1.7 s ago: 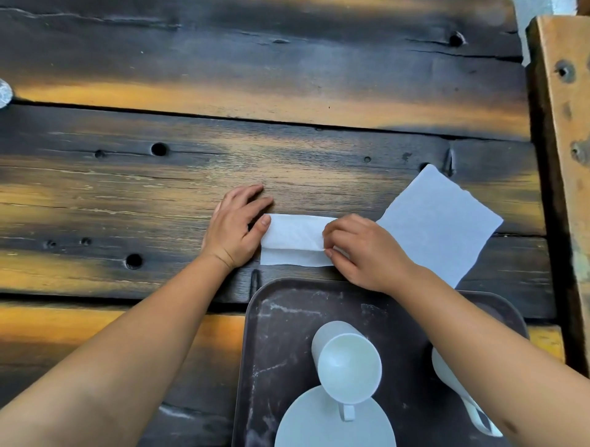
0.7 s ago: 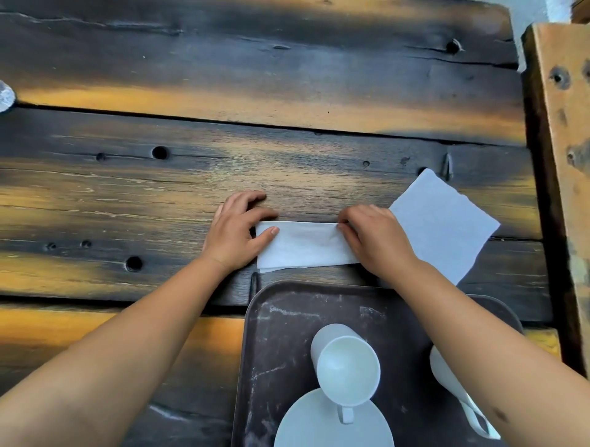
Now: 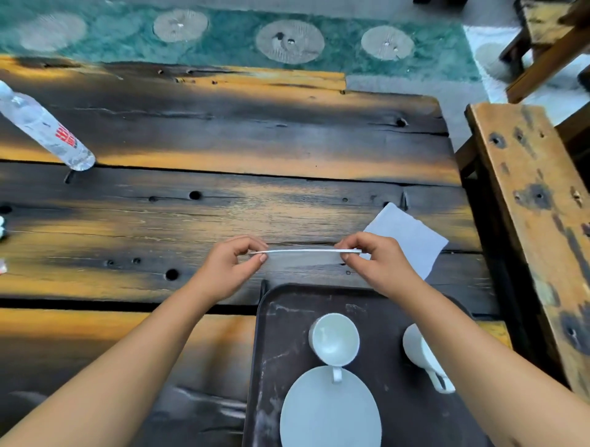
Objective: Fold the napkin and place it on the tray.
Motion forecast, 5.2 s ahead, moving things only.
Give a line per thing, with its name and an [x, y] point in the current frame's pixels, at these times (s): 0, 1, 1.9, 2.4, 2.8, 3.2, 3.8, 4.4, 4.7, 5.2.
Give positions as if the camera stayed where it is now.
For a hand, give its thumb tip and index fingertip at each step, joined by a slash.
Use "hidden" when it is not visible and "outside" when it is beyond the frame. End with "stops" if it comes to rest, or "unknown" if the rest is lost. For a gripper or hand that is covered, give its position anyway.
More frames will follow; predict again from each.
white paper napkin: [306, 253] [274, 372] [283, 436] [385, 437] [421, 427] [417, 422] [409, 409] [411, 414] [407, 413] [405, 410]
left hand: [262, 257]/[265, 256] [174, 421]/outside outside outside [397, 446]/outside [396, 427]/[400, 445] [393, 414]/[395, 416] outside outside/[409, 442] outside/[411, 441]
right hand: [343, 254]/[340, 255] [341, 419]/[331, 438] outside outside outside [493, 434]/outside [476, 412]/[479, 431] [477, 438]/[479, 417] outside/[461, 436] outside/[445, 444]

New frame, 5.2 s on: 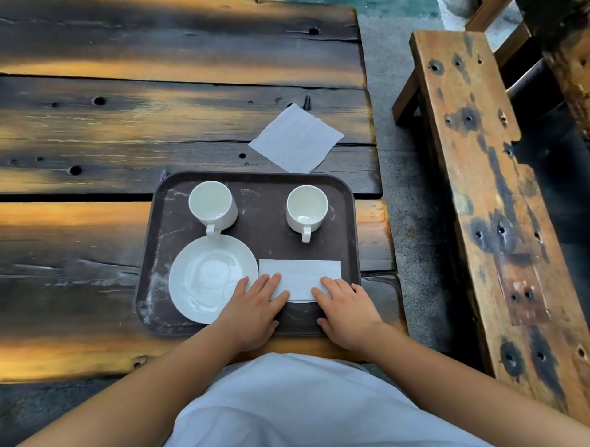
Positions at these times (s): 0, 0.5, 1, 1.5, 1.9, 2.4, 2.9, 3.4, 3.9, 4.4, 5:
left hand: [276, 317]/[285, 287] [276, 317]/[284, 287] [277, 316]/[275, 274] [276, 309]/[256, 249] [271, 271]/[248, 210] [279, 193]/[260, 154] [288, 155]/[279, 136] [278, 150]/[281, 131] [272, 150]/[276, 128] [272, 148]/[277, 124] [272, 147]/[277, 123]
right hand: [318, 317]/[313, 287] [320, 320]/[314, 286] [307, 320]/[308, 276] [281, 313]/[300, 247] [273, 277]/[295, 210] [296, 197]/[310, 152] [306, 154]/[313, 133] [311, 136]/[312, 127] [310, 142]/[314, 124] [311, 140]/[316, 125] [297, 118]/[298, 108]

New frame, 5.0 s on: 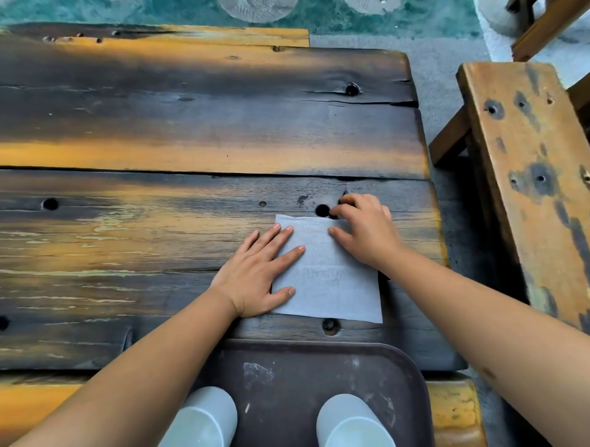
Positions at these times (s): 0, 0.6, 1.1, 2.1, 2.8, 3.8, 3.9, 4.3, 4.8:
white paper napkin: [326, 268] [324, 268] [321, 289] [323, 292] [321, 281] [334, 319] [336, 349] outside outside
left hand: [294, 286]/[302, 241] [291, 282]/[279, 224] [285, 264]/[278, 228] [290, 277]/[289, 256] [284, 268]/[279, 263] [271, 305]/[267, 318] [265, 322]/[263, 342] outside outside
right hand: [330, 229]/[332, 212] [335, 228]/[337, 225] [336, 285]/[339, 286] [363, 265]/[363, 264] [359, 264]/[359, 259] [397, 321]/[405, 320] [400, 344]/[418, 345] outside outside

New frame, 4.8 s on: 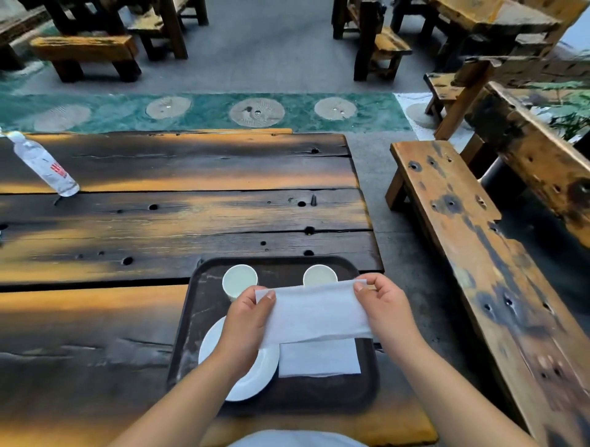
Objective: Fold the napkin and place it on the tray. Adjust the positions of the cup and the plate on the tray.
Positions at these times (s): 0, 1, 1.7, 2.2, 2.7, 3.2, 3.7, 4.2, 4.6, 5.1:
white paper napkin: [315, 312] [325, 355] stops
left hand: [273, 294]/[279, 299] [286, 334]/[287, 347] [285, 336]/[285, 341] [287, 338]/[282, 330] [298, 366]/[298, 348] [291, 396]/[295, 365] [293, 406]/[299, 371] [299, 388]/[304, 355] [262, 388]/[259, 353] [220, 402]/[227, 369]
right hand: [355, 284]/[350, 287] [365, 330]/[360, 336] [356, 339]/[354, 343] [357, 339]/[358, 339] [355, 353]/[355, 337] [338, 387]/[331, 353] [344, 392]/[335, 357] [342, 391]/[335, 354] [308, 387]/[308, 344] [259, 406]/[257, 366]

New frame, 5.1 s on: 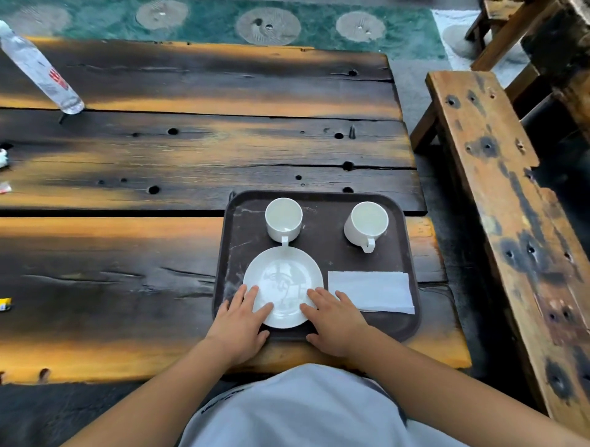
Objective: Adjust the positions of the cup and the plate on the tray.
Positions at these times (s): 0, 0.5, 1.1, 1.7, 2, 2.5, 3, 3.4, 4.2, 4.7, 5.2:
white plate: [283, 287] [288, 289] [295, 291] stops
white cup: [284, 219] [284, 219] [284, 219] [284, 219] [284, 219] [284, 218] [296, 219] stops
left hand: [268, 328]/[271, 300] [267, 334]/[276, 301] [271, 339]/[283, 306] [278, 269]/[275, 237] [282, 236]/[263, 199] [282, 233]/[273, 195] [298, 234]/[290, 198] [303, 238]/[302, 199] [368, 230]/[349, 198] [373, 231]/[365, 197] [362, 237]/[356, 200]
right hand: [307, 333]/[301, 299] [314, 331]/[307, 303] [325, 338]/[315, 307] [302, 273]/[306, 250] [292, 228]/[306, 200] [285, 232]/[293, 198] [299, 232]/[306, 200] [305, 236]/[312, 202] [367, 233]/[382, 201] [370, 237]/[377, 204] [362, 238]/[367, 204]

